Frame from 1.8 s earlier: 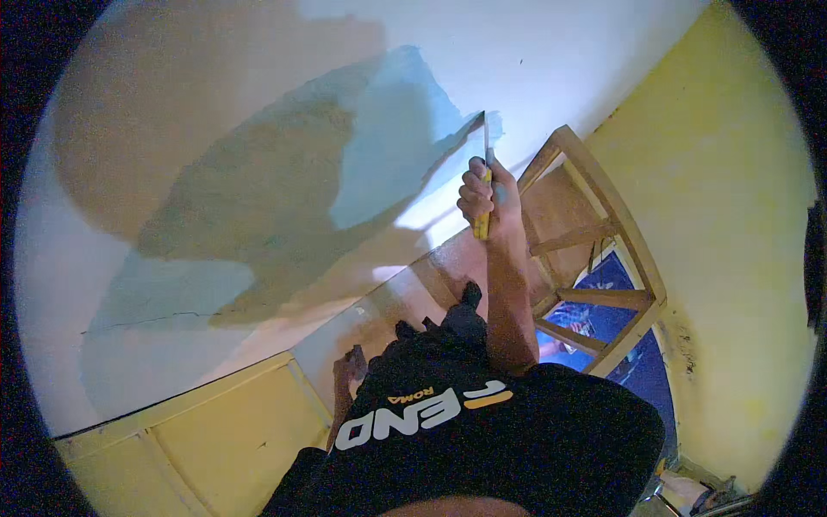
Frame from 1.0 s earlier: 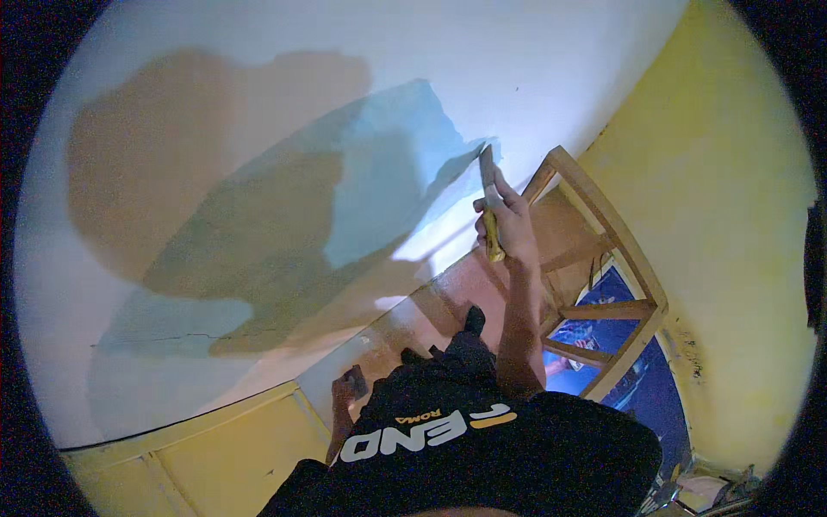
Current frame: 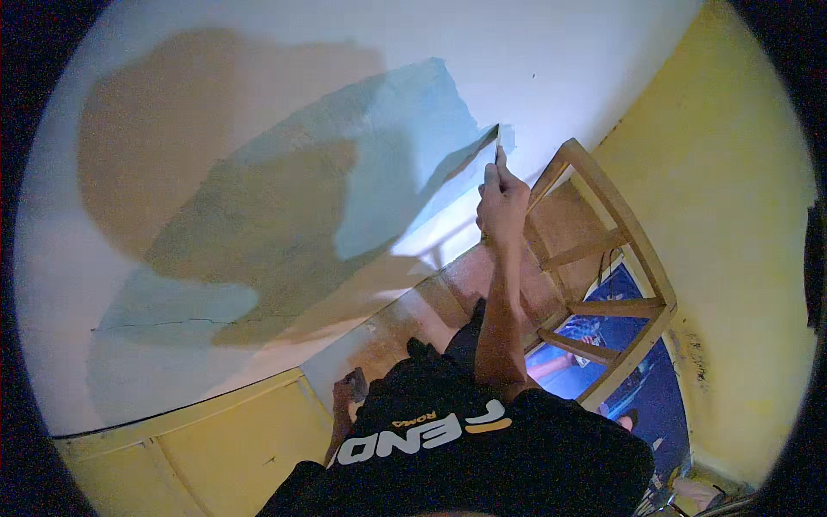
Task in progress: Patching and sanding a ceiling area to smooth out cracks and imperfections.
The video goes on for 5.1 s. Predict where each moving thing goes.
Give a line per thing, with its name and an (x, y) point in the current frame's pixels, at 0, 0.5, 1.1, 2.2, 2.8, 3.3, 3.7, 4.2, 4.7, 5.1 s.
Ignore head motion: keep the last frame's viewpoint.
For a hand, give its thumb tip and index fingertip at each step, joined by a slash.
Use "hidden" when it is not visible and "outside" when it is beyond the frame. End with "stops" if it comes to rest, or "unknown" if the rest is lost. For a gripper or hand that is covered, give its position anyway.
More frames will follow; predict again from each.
yellow-handled putty knife: (498, 174) (504, 174) (505, 178) (494, 169) (487, 180) (488, 177) (488, 174) (488, 170) (466, 167) (483, 169)
left hand: (358, 381)/(358, 374) (363, 384)/(361, 375) (365, 378)/(364, 372) (364, 381)/(363, 376) (360, 391)/(358, 387) (359, 388)/(360, 384) (359, 377)/(360, 377) (360, 389)/(361, 386) (357, 394)/(355, 390) (362, 390)/(361, 393)
right hand: (490, 167)/(477, 178) (494, 164)/(499, 151) (496, 167)/(499, 155) (488, 157)/(492, 144) (481, 169)/(487, 156) (481, 163)/(485, 151) unknown

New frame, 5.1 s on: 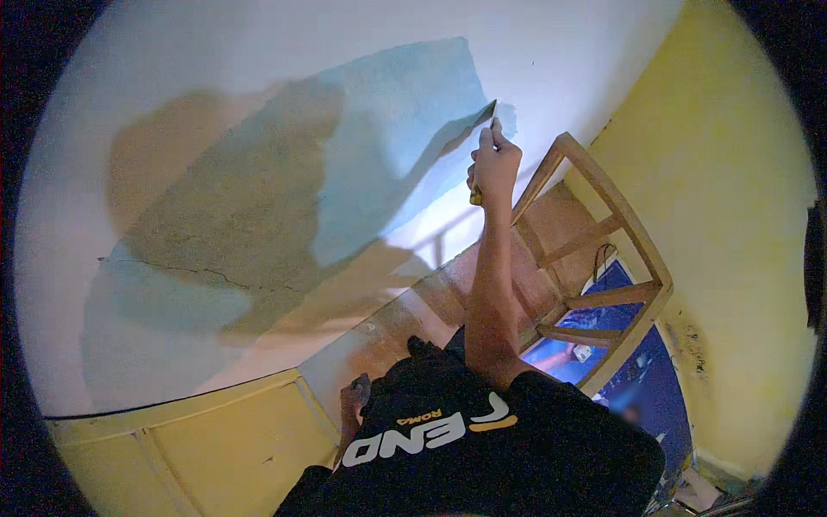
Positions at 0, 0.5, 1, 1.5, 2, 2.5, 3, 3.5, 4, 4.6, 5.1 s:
yellow-handled putty knife: (491, 145) (495, 144) (488, 140) (503, 144) (489, 140) (509, 153) (506, 153) (510, 157) (513, 146) stops
dark sandpaper sheet: (362, 388) (361, 388) (356, 383) (359, 389) (358, 383) (365, 383) (365, 373) (362, 383) (361, 374) (362, 369) (363, 383)
left hand: (366, 380)/(365, 384) (365, 387)/(364, 380) (360, 382)/(360, 379) (362, 391)/(358, 386) (357, 375)/(358, 379) (370, 372)/(367, 368) (368, 368)/(369, 365) (367, 374)/(366, 374) (363, 372)/(362, 367) (362, 366)/(361, 368) (367, 376)/(366, 376)
right hand: (483, 130)/(485, 127) (487, 127)/(483, 130) (480, 126)/(478, 123) (497, 127)/(506, 119) (482, 122)/(482, 116) (506, 127)/(500, 128) (498, 136)/(500, 133) (502, 135)/(503, 145) (505, 128)/(501, 145) (487, 135)/(496, 125) (495, 145)/(501, 132)

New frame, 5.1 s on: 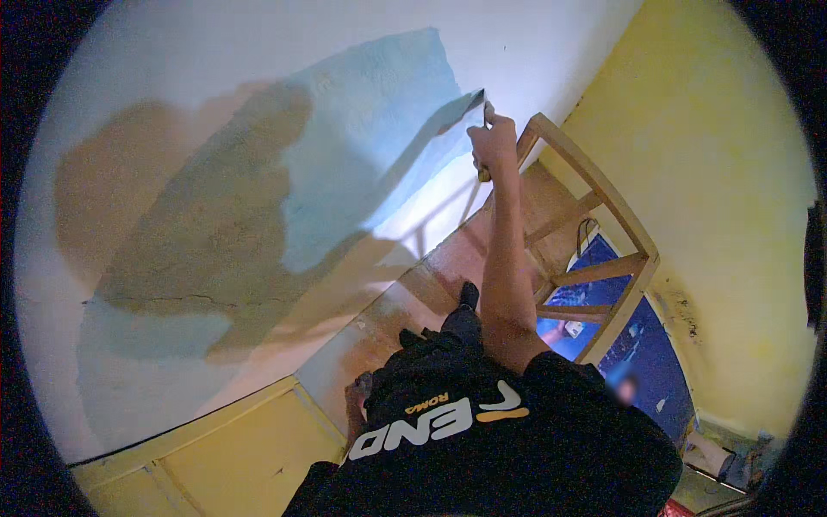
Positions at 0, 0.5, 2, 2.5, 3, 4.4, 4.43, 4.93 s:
yellow-handled putty knife: (485, 129) (484, 137) (483, 138) (482, 137) (500, 134) (480, 132) (481, 136) (460, 152)
dark sandpaper sheet: (364, 384) hidden (365, 376) (361, 375) (369, 372) (355, 311) (348, 306) (231, 235)
right hand: (472, 130)/(477, 117) (469, 133)/(477, 123) (470, 133)/(475, 134) (471, 132)/(481, 135) (475, 133)/(485, 138) (470, 137)/(480, 111) (474, 141)/(482, 117) (460, 156)/(465, 131)

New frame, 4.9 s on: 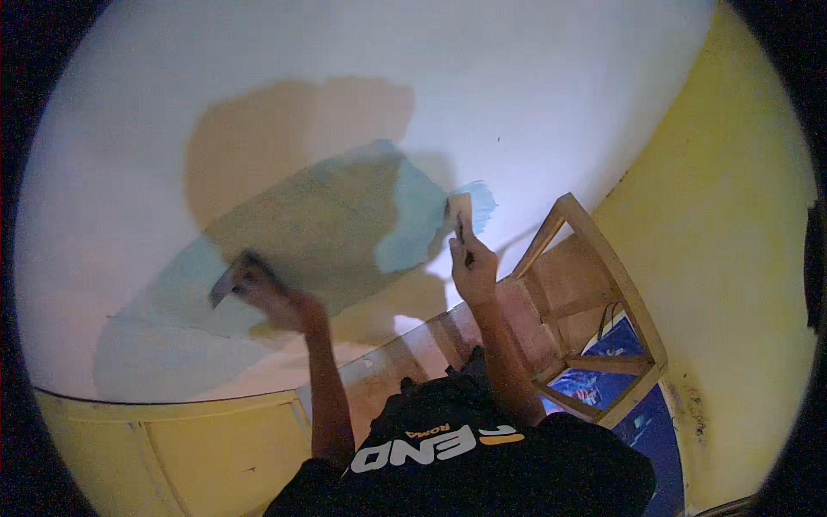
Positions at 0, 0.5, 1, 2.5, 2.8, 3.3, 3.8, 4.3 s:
yellow-handled putty knife: (463, 238) (543, 264) (537, 261) (517, 264) (532, 267) (656, 405) (720, 473) (498, 310)
dark sandpaper sheet: (242, 277) (266, 224) (214, 235) (288, 283) (214, 329) (223, 334) (224, 329) (266, 269)
left hand: (286, 277)/(265, 265) (317, 237)/(290, 208) (262, 259)/(212, 240) (309, 292)/(287, 278) (237, 323)/(214, 322) (243, 330)/(223, 330) (247, 323)/(227, 323) (299, 278)/(270, 262)
right hand: (461, 243)/(473, 217) (534, 261)/(543, 241) (528, 259)/(533, 235) (508, 262)/(517, 238) (529, 256)/(520, 265) (695, 448)/(620, 466) outside/(653, 510) (509, 290)/(488, 321)

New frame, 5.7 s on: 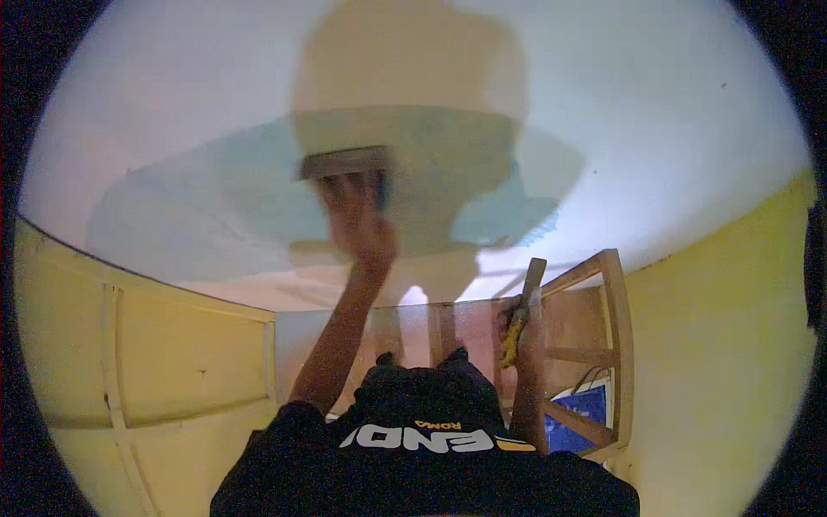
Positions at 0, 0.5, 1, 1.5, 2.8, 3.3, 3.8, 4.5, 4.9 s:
yellow-handled putty knife: (522, 311) (530, 310) (524, 304) (512, 306) (524, 312) (537, 307) (533, 302) (517, 289) (517, 294)
dark sandpaper sheet: (346, 171) (412, 223) (243, 292) (289, 232) (347, 159) (189, 231) (220, 252) (248, 295) (282, 256)
left hand: (392, 211)/(394, 174) (404, 248)/(414, 225) (260, 282)/(261, 285) (299, 247)/(274, 233) (345, 198)/(350, 160) (220, 234)/(195, 225) (248, 251)/(226, 248) (265, 285)/(256, 283) (304, 260)/(280, 251)
right hand: (539, 295)/(515, 310) (545, 292)/(516, 305) (540, 280)/(513, 300) (524, 285)/(497, 303) (536, 291)/(513, 305) (552, 297)/(532, 308) (540, 281)/(520, 300) (518, 275)/(506, 299) (517, 280)/(506, 307)

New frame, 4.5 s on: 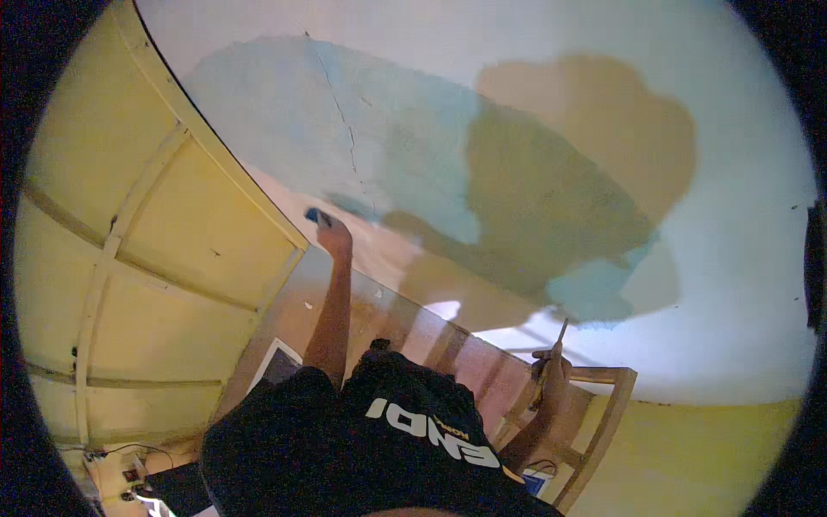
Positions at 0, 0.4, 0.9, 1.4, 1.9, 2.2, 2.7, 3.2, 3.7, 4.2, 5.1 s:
yellow-handled putty knife: (553, 357) (550, 361) (551, 361) (551, 375) (553, 366) (585, 350) (593, 337) (579, 329) (586, 338) (580, 330) (579, 349)
dark sandpaper sheet: (317, 217) (376, 204) (400, 131) (369, 149) (464, 249) (401, 298) (350, 303) (353, 301) (345, 305) (349, 302) (341, 303)
left hand: (338, 218)/(330, 211) (392, 220)/(377, 199) (423, 157)/(407, 127) (353, 157)/(359, 140) (450, 271)/(458, 261) (397, 300)/(405, 294) (360, 307)/(352, 303) (356, 302)/(350, 298) (348, 301)/(343, 298) (355, 305)/(348, 303) (347, 303)/(347, 299)
right hand: (561, 346)/(538, 360) (559, 350)/(534, 367) (557, 349)/(538, 373) (559, 362)/(540, 383) (560, 358)/(551, 359) (588, 343)/(596, 339) (590, 329)/(614, 331) (572, 322)/(606, 320) (578, 320)/(608, 316) (578, 326)/(609, 321) (600, 353)/(597, 340)

